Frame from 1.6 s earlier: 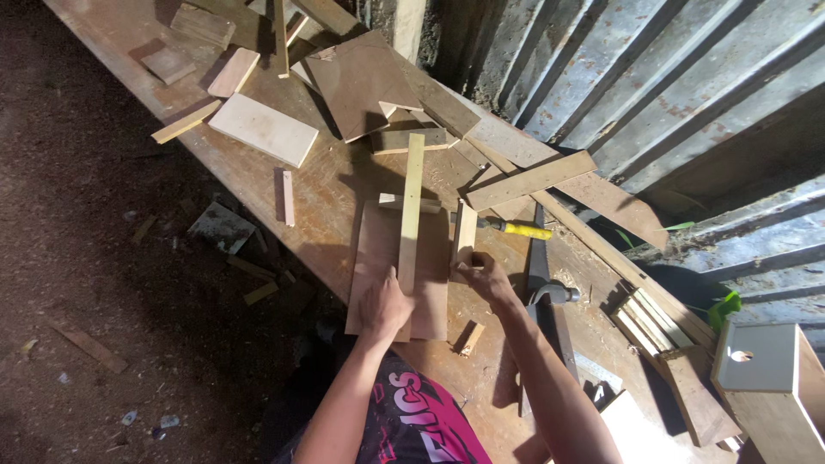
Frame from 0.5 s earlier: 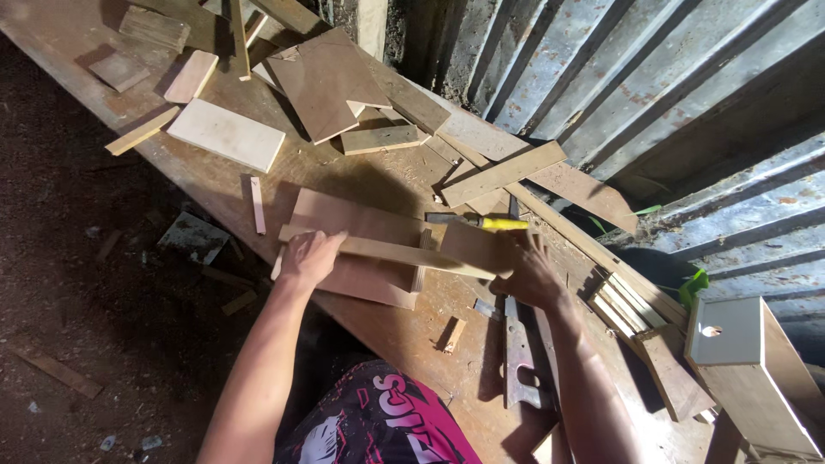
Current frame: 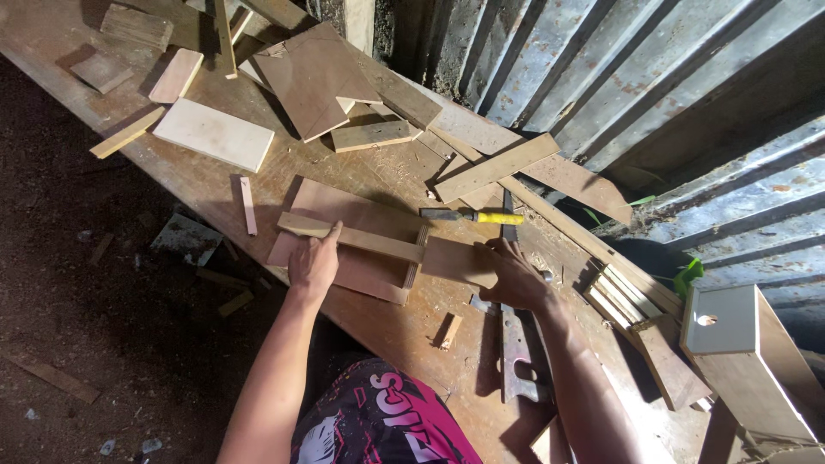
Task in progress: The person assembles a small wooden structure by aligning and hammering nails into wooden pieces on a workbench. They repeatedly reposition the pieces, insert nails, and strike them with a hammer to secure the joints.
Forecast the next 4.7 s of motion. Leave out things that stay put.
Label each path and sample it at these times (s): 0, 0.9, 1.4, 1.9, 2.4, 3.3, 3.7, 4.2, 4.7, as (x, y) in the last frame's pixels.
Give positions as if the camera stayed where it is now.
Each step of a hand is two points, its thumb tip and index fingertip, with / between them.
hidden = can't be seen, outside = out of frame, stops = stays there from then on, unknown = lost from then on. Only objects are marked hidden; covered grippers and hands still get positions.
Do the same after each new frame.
plywood panel assembly with long wooden strip: (355, 242) (351, 248) (352, 245) (354, 249) (350, 250) (351, 245) (361, 239) (403, 253) (409, 254)
small rectangular yellowish plywood piece: (462, 262) (513, 241) (489, 286) (426, 263) (426, 258) (420, 254) (423, 265) (435, 244) (424, 225)
left hand: (329, 244)/(338, 220) (356, 253)/(353, 224) (396, 259)/(398, 241) (405, 264)/(405, 239) (400, 267)/(388, 264) (421, 285)/(407, 277) (414, 280)/(404, 274) (405, 244)/(412, 244) (392, 203)/(381, 219)
right hand: (482, 292)/(477, 242) (531, 265)/(518, 253) (493, 294)/(478, 286) (417, 295)/(431, 271) (415, 291)/(434, 273) (398, 320)/(427, 277) (437, 286)/(453, 257) (483, 221)/(478, 213) (453, 257)/(467, 187)

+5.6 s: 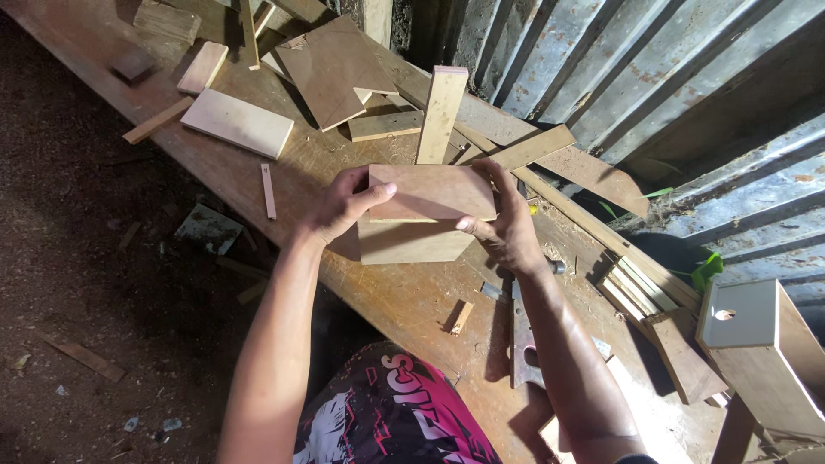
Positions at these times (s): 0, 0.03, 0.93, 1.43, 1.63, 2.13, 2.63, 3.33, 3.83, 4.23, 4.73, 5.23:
small rectangular yellowish plywood piece: (432, 192) (431, 192) (428, 197) (435, 194) (437, 187) (437, 170) (451, 142) (452, 142) (449, 133) (453, 135) (448, 163) (496, 140)
left hand: (393, 195)/(391, 192) (393, 194)/(390, 193) (392, 197)/(395, 185) (377, 180)/(381, 196) (362, 189)/(383, 191) (377, 189)/(369, 210) (385, 188)/(390, 197) (383, 185)/(371, 209) (377, 181)/(371, 210) (384, 187)/(391, 201) (437, 202)/(437, 182) (390, 154)/(368, 161)
right hand: (455, 233)/(474, 163) (454, 233)/(474, 163) (455, 233)/(473, 163) (462, 231)/(477, 167) (475, 207)/(477, 172) (473, 169)/(472, 163) (498, 148)/(498, 130) (474, 126)/(490, 86) (475, 115)/(471, 87) (480, 112)/(472, 95) (474, 152)/(466, 126) (511, 123)/(519, 113)

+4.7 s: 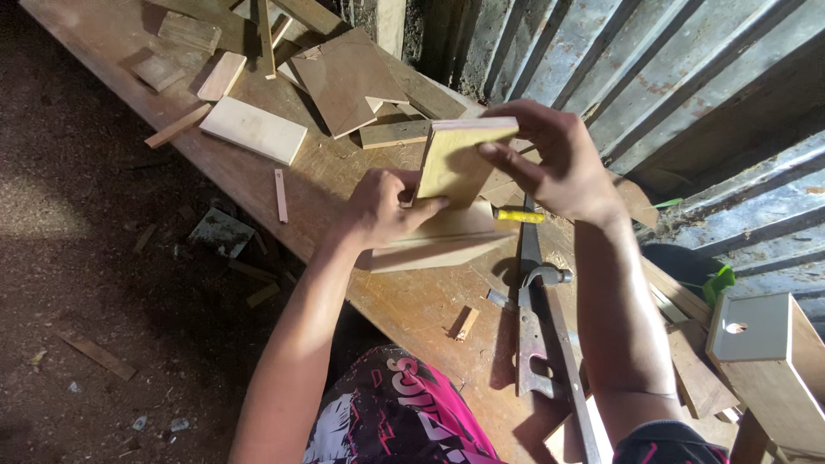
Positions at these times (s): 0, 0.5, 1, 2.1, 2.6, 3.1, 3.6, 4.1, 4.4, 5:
plywood panel assembly with long wooden strip: (432, 245) (422, 229) (348, 178) (342, 202) (350, 192) (346, 189) (346, 193) (351, 189) (340, 188) (349, 198)
small rectangular yellowish plywood piece: (459, 164) (504, 142) (445, 214) (408, 283) (415, 263) (415, 264) (401, 265) (407, 267) (407, 267) (404, 284)
left hand: (447, 203)/(446, 184) (403, 156)/(382, 162) (394, 236)/(390, 254) (369, 254)/(355, 252) (381, 248)/(375, 249) (368, 249)/(362, 248) (364, 251)/(361, 248) (349, 277)/(350, 264) (340, 249)/(332, 253) (338, 252)/(337, 261)
right hand: (484, 153)/(476, 130) (518, 128)/(526, 119) (471, 219)/(460, 217) (421, 304)/(420, 318) (408, 302)/(431, 249) (423, 295)/(429, 264) (401, 299)/(410, 265) (446, 263)/(446, 258) (429, 259)/(435, 247) (410, 223)/(413, 226)

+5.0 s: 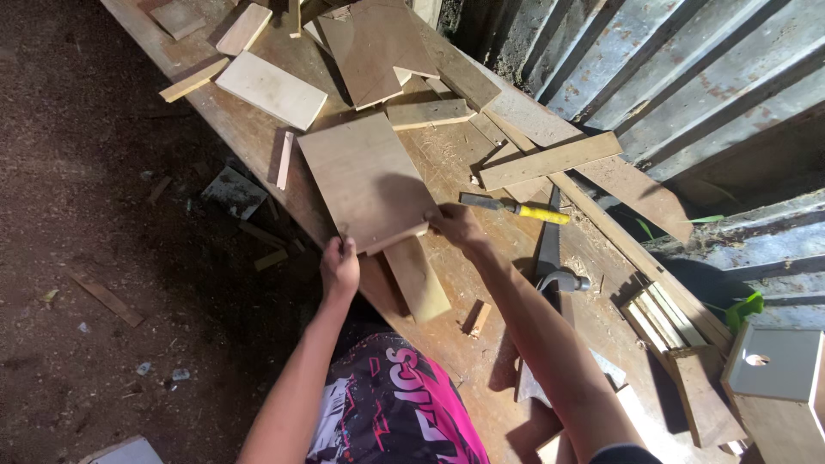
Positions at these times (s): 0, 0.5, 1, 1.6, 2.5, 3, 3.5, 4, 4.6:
plywood panel assembly with long wooden strip: (367, 183) (396, 225) (367, 178) (353, 152) stops
small rectangular yellowish plywood piece: (416, 278) (441, 327) (413, 273) (395, 248) (389, 248) (396, 246) (389, 248) stops
left hand: (351, 237)/(349, 246) (379, 289)/(378, 296) (347, 232)/(347, 236) (346, 235)/(342, 239) (372, 251)/(372, 253) (372, 242)/(370, 261) (370, 241)/(367, 256) (371, 245)/(366, 260) (369, 243)/(364, 249)
right hand: (428, 214)/(430, 217) (457, 262)/(455, 260) (425, 210)/(424, 213) (415, 223)/(422, 226) (394, 247)/(399, 231) (410, 231)/(410, 228) (403, 233)/(406, 232) stops

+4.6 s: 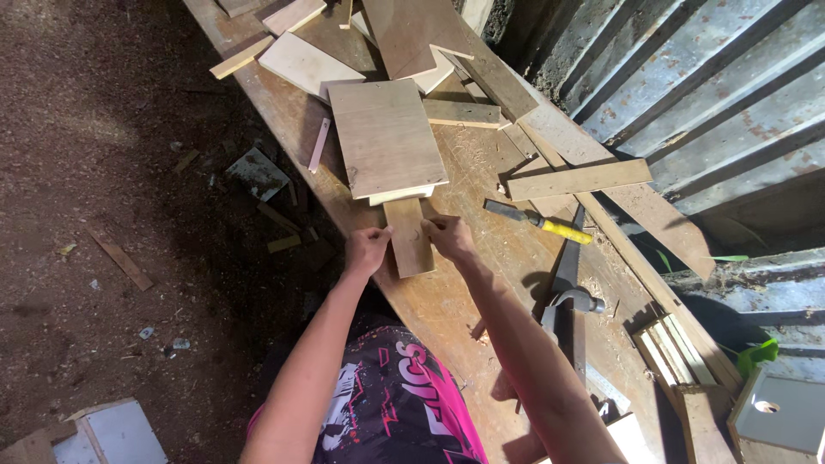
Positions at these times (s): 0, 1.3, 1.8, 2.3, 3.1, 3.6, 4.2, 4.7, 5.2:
small rectangular yellowish plywood piece: (409, 236) (412, 232) (412, 232) (442, 259) (472, 294) (468, 286) stops
claw hammer: (579, 351) (579, 351) (579, 351) (579, 351) (579, 351) (583, 355) (597, 357) (522, 330) (518, 321)
small thin metal nail: hidden hidden (463, 253) (485, 254) (488, 256) (473, 248) stops
left hand: (390, 228)/(384, 234) (430, 244)/(425, 230) (394, 238)/(383, 238) (430, 264)/(426, 266) (474, 261)/(470, 259) (465, 255)/(465, 249) (465, 262)/(470, 255) stops
right hand: (425, 223)/(427, 223) (434, 270)/(434, 262) (473, 252)/(474, 257) (494, 252)/(492, 255) (480, 254)/(482, 250) (549, 281)/(591, 282) (586, 320)/(598, 310) (510, 290)/(515, 280) (501, 282)/(508, 277)

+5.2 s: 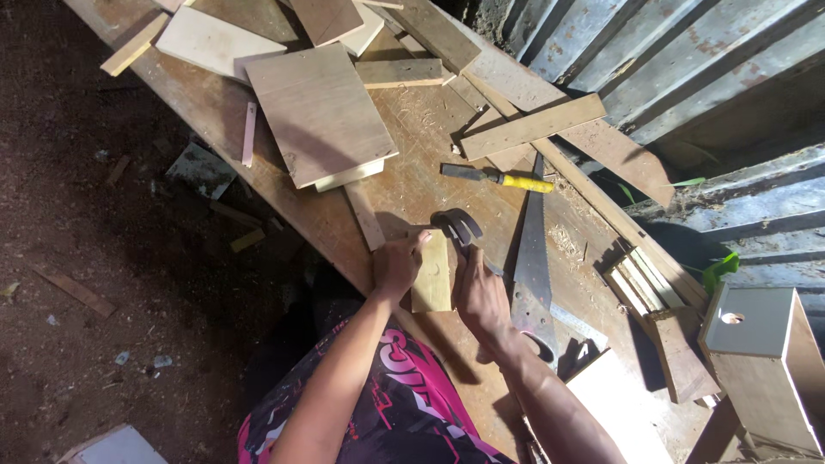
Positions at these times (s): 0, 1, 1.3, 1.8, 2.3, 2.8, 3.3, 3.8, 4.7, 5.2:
small rectangular yellowish plywood piece: (431, 271) (426, 239) (426, 233) (426, 237) (426, 236) (424, 234) (425, 232) (426, 228) (417, 247) (418, 230)
claw hammer: (487, 294) (493, 283) (488, 266) (471, 252) (471, 253) (467, 252) (486, 237) (451, 271) (493, 262) (488, 276)
small thin metal nail: (429, 233) (424, 201) (424, 201) (424, 201) (424, 201) (424, 201) (424, 201) hidden hidden hidden
left hand: (422, 245)/(427, 234) (431, 286)/(419, 244) (431, 279)/(417, 236) (429, 279)/(409, 239) (430, 277)/(410, 236) (426, 277)/(407, 236) (428, 279)/(409, 238) (412, 276)/(414, 245) (442, 268)/(390, 230) (417, 243)/(412, 237)
right hand: (460, 263)/(467, 256) (480, 256)/(489, 257) (469, 235)/(476, 231) (452, 231)/(465, 229) (449, 230)/(459, 234) (450, 225)/(464, 218) (465, 212)/(472, 215) (420, 246)/(432, 226) (480, 232)/(486, 223) (479, 250)/(480, 248)

